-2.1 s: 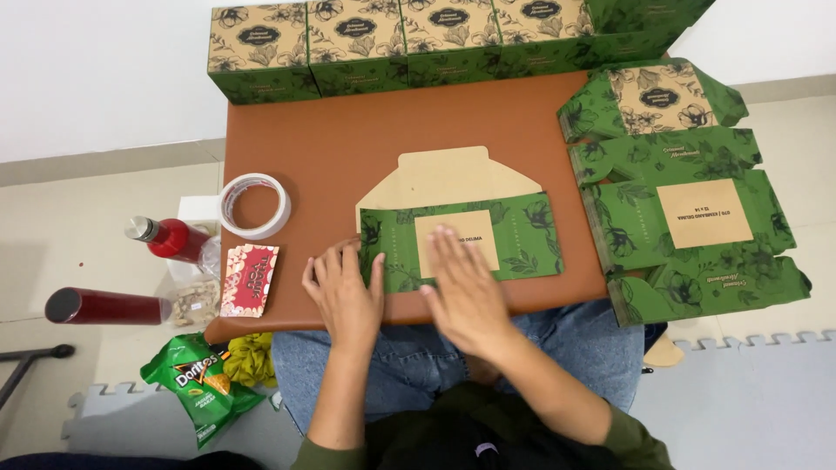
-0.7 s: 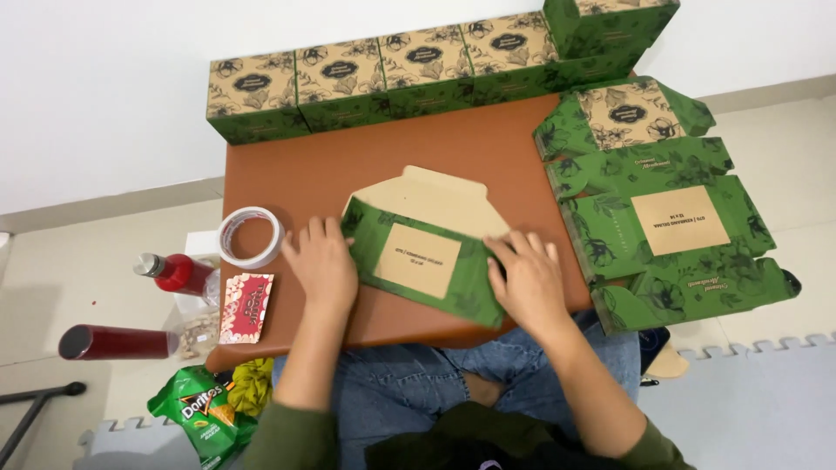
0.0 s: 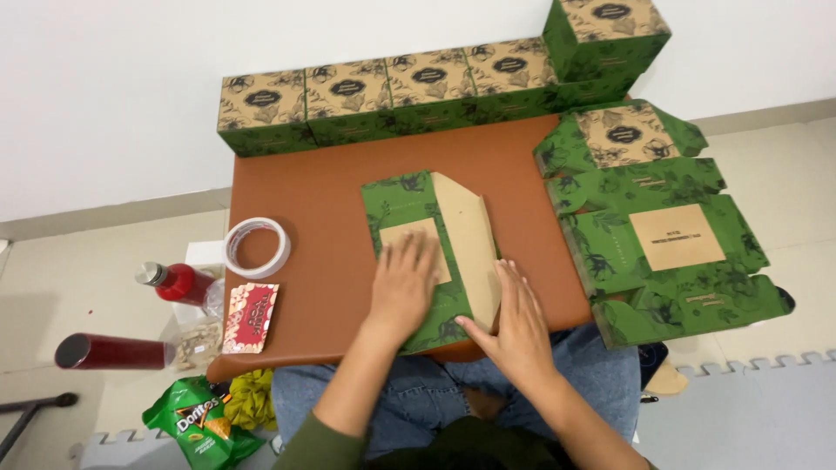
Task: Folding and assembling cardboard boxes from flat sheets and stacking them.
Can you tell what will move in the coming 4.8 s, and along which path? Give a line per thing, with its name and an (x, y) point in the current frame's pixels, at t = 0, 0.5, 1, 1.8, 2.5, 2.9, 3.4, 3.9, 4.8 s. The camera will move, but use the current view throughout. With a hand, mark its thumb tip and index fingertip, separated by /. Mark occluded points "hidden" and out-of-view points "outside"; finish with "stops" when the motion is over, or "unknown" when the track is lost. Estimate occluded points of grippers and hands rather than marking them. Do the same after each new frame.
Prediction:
green and tan cardboard box blank: (428, 258) (430, 263) (427, 263) (427, 264) (441, 271) (401, 273) (402, 269) (407, 267) (415, 270)
left hand: (436, 273)/(434, 239) (446, 287)/(443, 252) (443, 287)/(442, 252) (449, 289)/(457, 264) (378, 313)/(369, 291) (374, 321)/(357, 278) (404, 297)/(394, 261) stops
right hand: (460, 320)/(498, 263) (444, 242)/(468, 209) (476, 320)/(492, 278) (481, 289)/(479, 257) (538, 271)/(548, 241) (419, 290)/(420, 273) (413, 276)/(416, 244) (406, 239)/(414, 199) (398, 194)/(409, 164)

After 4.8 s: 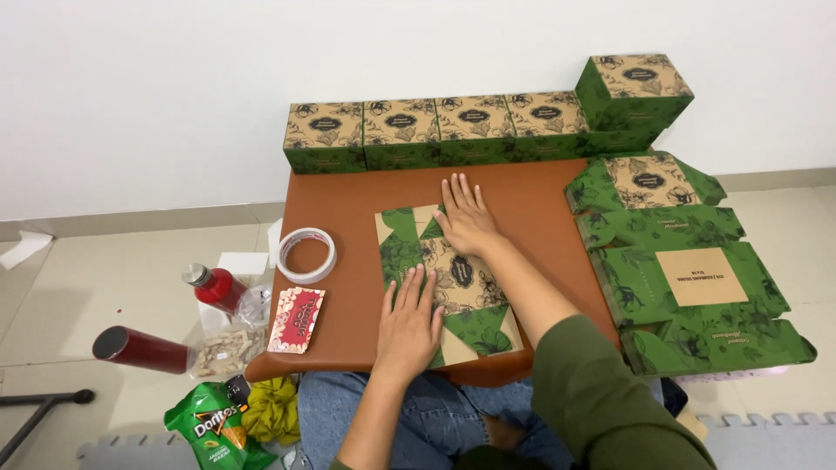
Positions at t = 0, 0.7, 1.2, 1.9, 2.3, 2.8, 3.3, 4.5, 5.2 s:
green and tan cardboard box blank: (447, 283) (437, 280) (464, 238) (471, 232) (463, 238) (455, 237) (458, 237) (459, 246) (459, 249)
left hand: (441, 308)/(432, 274) (426, 301)/(404, 262) (504, 318)/(502, 271) (427, 309)/(437, 307) (454, 347)/(452, 332) (489, 330)/(468, 292) (489, 328)/(469, 297) (499, 329)/(485, 285) (501, 331)/(486, 288)
right hand: (434, 210)/(445, 183) (493, 303)/(493, 290) (514, 160)/(514, 160) (556, 302)/(535, 302) (557, 336)/(533, 318) (528, 342)/(523, 309) (516, 338)/(511, 319) (504, 286)/(495, 255) (522, 310)/(507, 295)

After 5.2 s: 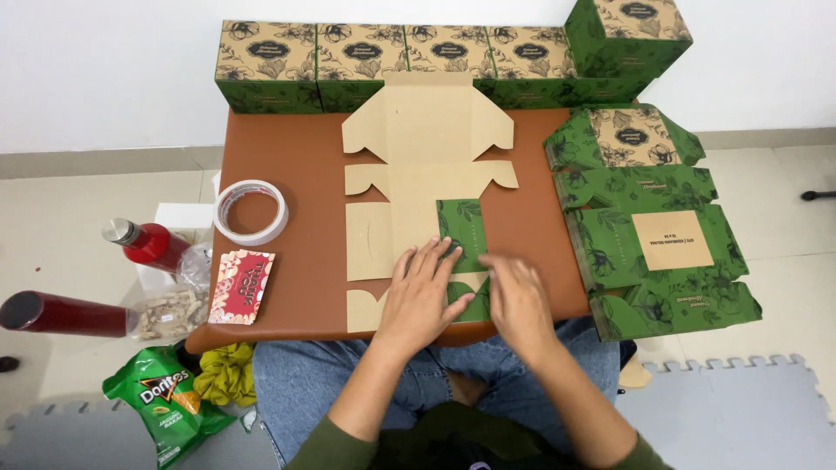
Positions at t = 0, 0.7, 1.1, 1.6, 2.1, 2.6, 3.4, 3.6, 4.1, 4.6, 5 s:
green and tan cardboard box blank: (431, 209) (427, 212) (431, 212) (433, 211) (437, 201) (447, 203) (450, 207) stops
left hand: (472, 297)/(458, 252) (474, 296)/(461, 252) (477, 298)/(462, 253) (474, 297)/(459, 254) (381, 332)/(340, 310) (459, 341)/(440, 295) (448, 326)/(447, 299) (420, 320)/(413, 304) (421, 322)/(419, 278) (412, 267)/(424, 230) (413, 271)/(421, 232)
right hand: (495, 274)/(480, 259) (462, 204)/(465, 176) (466, 220)/(471, 195) (475, 256)/(462, 222) (476, 277)/(472, 245) (466, 288)/(465, 246) (468, 309)/(470, 261) (465, 309)/(469, 261) (464, 309)/(466, 255) (466, 306)/(449, 267) (466, 309)/(450, 268)

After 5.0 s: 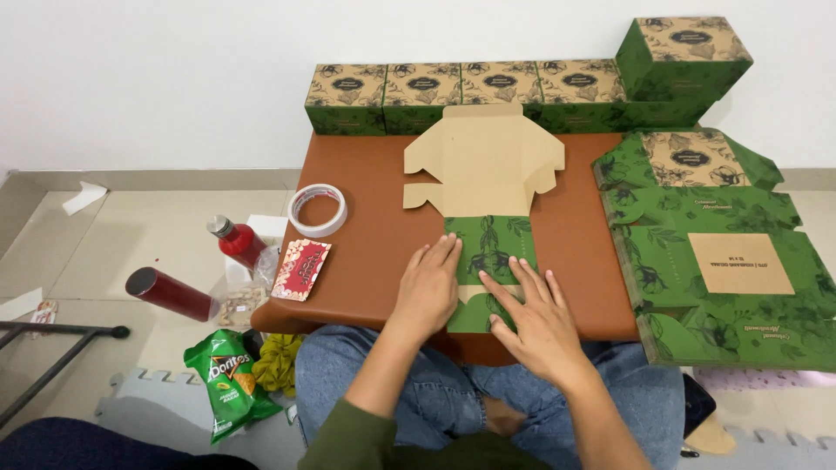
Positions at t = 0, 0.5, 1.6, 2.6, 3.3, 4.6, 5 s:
green and tan cardboard box blank: (486, 219) (486, 220) (485, 239) (486, 239) stops
left hand: (446, 276)/(457, 241) (447, 271)/(456, 239) (462, 263)/(460, 219) (461, 216)/(453, 196) (467, 225)/(449, 195) (455, 200)/(444, 175) (464, 213)/(449, 187)
right hand: (494, 317)/(481, 277) (493, 317)/(481, 279) (498, 346)/(489, 301) stops

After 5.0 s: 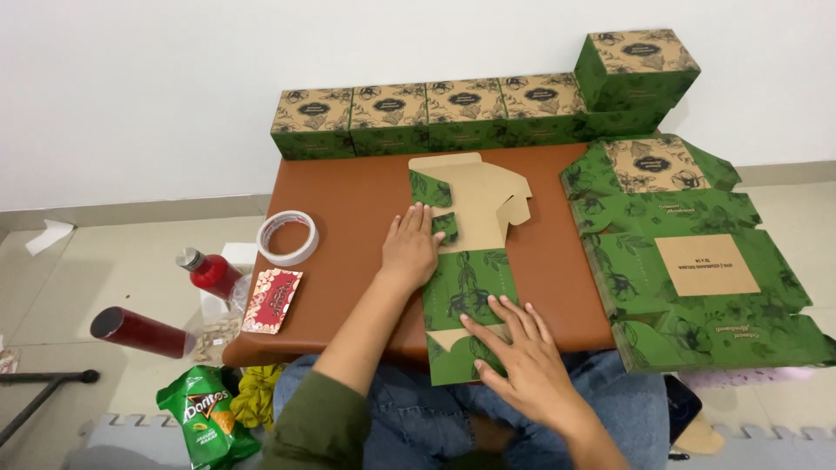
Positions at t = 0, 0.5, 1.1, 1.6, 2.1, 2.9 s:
green and tan cardboard box blank: (468, 256) (467, 258) (454, 272) (444, 268) (443, 267) (438, 272)
left hand: (439, 232)/(423, 207) (424, 204)/(417, 183) (377, 298)/(343, 277) (437, 301)/(424, 261) (493, 295)/(496, 295) (506, 310)/(516, 310)
right hand: (479, 363)/(466, 316) (513, 340)/(492, 307) (582, 362)/(611, 308) (594, 311)/(590, 301) (556, 296)/(549, 293) (563, 289)/(534, 279)

